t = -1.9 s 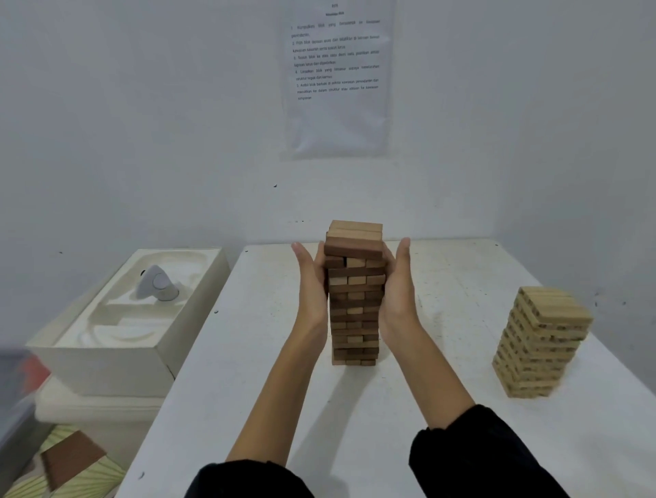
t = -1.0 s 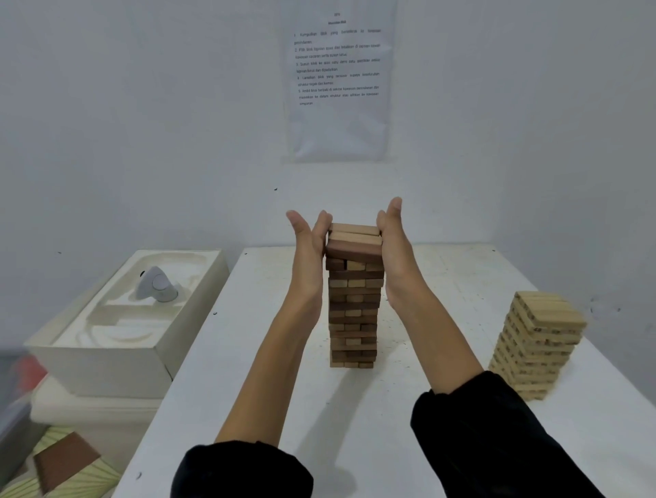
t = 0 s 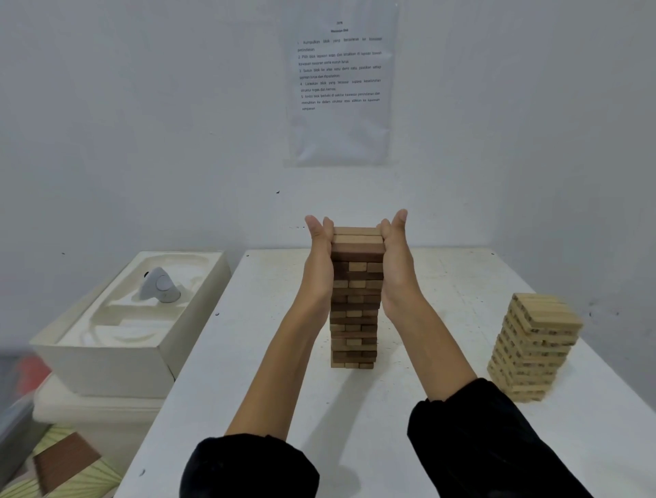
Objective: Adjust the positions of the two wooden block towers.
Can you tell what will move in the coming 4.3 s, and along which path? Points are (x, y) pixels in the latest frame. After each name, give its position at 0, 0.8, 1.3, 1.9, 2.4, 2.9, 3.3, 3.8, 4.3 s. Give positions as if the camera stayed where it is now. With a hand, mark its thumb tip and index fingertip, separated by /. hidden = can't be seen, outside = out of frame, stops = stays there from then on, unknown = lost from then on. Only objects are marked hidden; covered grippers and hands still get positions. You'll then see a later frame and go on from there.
left hand: (312, 214)/(336, 212) (304, 291)/(335, 286) (308, 291)/(335, 284) (306, 311)/(346, 304) (320, 308)/(337, 305) (350, 364)/(346, 316) (349, 360)/(346, 317) (353, 358)/(346, 317) (347, 340)/(333, 297)
right hand: (396, 210)/(372, 220) (394, 286)/(359, 285) (390, 287)/(357, 290) (395, 306)/(367, 302) (380, 320)/(379, 303) (364, 351)/(376, 300) (366, 347)/(375, 302) (362, 349)/(374, 302) (368, 323)/(380, 276)

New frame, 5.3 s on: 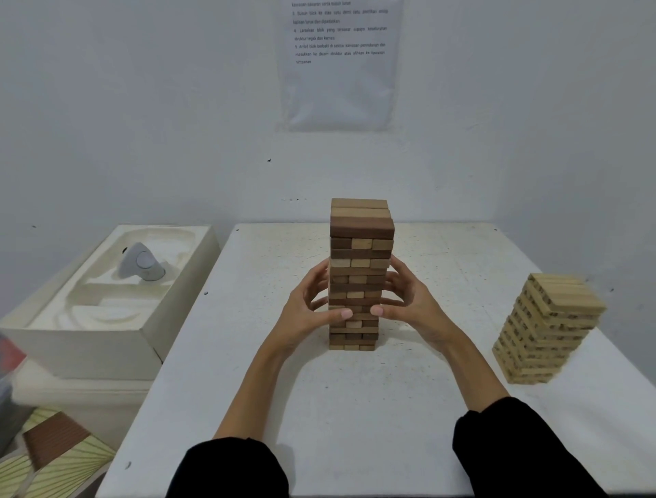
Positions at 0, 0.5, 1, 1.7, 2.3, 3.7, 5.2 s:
left hand: (354, 310)/(337, 266) (352, 292)/(332, 244) (350, 285)/(335, 241) (348, 265)/(333, 223) (298, 290)/(326, 279) (322, 311)/(338, 298) (342, 348)/(328, 308)
right hand: (366, 306)/(376, 255) (364, 293)/(375, 236) (363, 289)/(377, 235) (365, 265)/(375, 217) (408, 291)/(385, 276) (370, 330)/(372, 298) (364, 348)/(373, 306)

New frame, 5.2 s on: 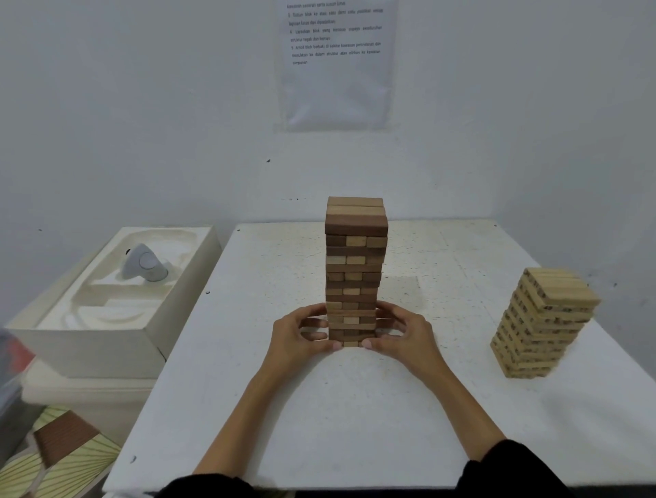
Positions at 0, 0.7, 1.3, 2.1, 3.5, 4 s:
tall dark and light wooden block tower: (354, 274) (347, 253) (346, 241) (346, 238) (341, 224) (341, 223)
left hand: (341, 344)/(327, 305) (336, 316)/(329, 283) (343, 311)/(329, 269) (342, 300)/(331, 267) (338, 280)/(331, 251) (337, 283)/(328, 251)
right hand: (363, 344)/(372, 303) (355, 312)/(363, 281) (352, 302)/(358, 269) (348, 300)/(358, 268) (342, 281)/(353, 250) (337, 276)/(353, 235)

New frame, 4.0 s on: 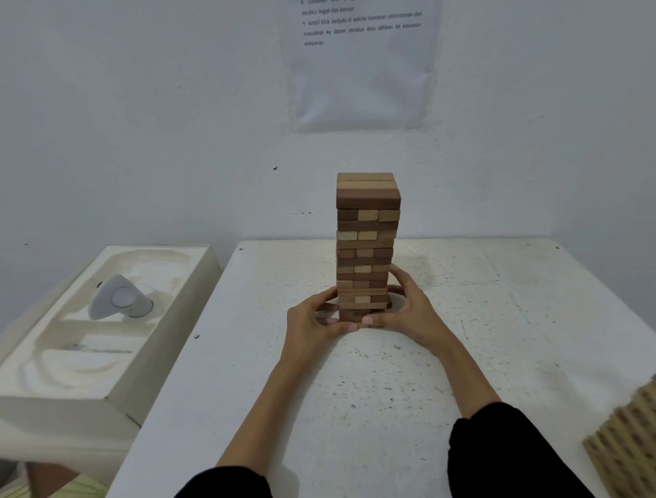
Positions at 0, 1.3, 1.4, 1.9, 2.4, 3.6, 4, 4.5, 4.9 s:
small pale numbered wooden block tower: (630, 445) (630, 445) (630, 445) (630, 445) (630, 445) (630, 445) (630, 445) (630, 445) outside
left hand: (358, 330)/(347, 287) (357, 330)/(348, 288) (355, 330)/(348, 287) (358, 330)/(349, 286) (357, 328)/(348, 286) (444, 381)/(457, 368) (586, 347)/(604, 331) outside/(585, 402) outside/(622, 420)
right hand: (359, 321)/(379, 263) (364, 322)/(386, 271) (369, 326)/(386, 279) (371, 327)/(382, 292) (370, 328)/(380, 290) (519, 402)/(507, 352) outside outside outside

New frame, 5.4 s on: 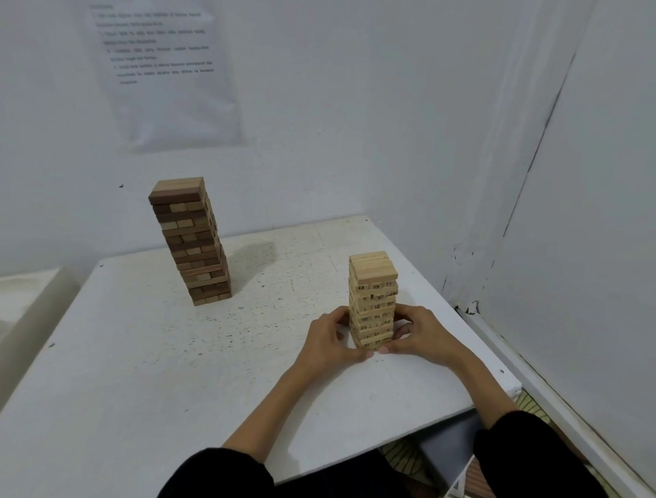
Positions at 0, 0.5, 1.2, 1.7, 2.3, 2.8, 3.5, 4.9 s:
small pale numbered wooden block tower: (372, 301) (342, 290) (297, 260) (284, 249) (285, 250) (284, 248) (277, 249) (274, 249)
left hand: (374, 349)/(365, 313) (344, 334)/(338, 301) (298, 300)/(293, 269) (286, 284)/(269, 247) (253, 259)/(261, 256) (254, 259)/(275, 250) (288, 279)/(266, 255) (275, 265)/(257, 245)
right hand: (381, 352)/(372, 311) (349, 334)/(342, 295) (302, 299)/(299, 265) (289, 283)/(286, 254) (314, 249)/(307, 249) (308, 250)/(287, 251) (280, 274)/(283, 251) (277, 265)/(281, 242)

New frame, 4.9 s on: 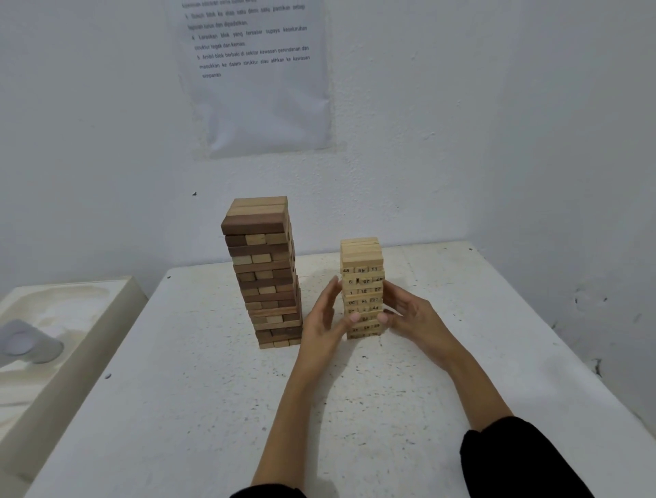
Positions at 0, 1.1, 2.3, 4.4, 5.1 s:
left hand: (363, 313)/(340, 279) (357, 296)/(345, 267) (363, 288)/(343, 260) (315, 299)/(332, 294) (330, 295)/(347, 291)
right hand: (369, 316)/(371, 280) (369, 300)/(373, 266) (374, 291)/(377, 257) (415, 286)/(385, 283) (399, 284)/(365, 282)

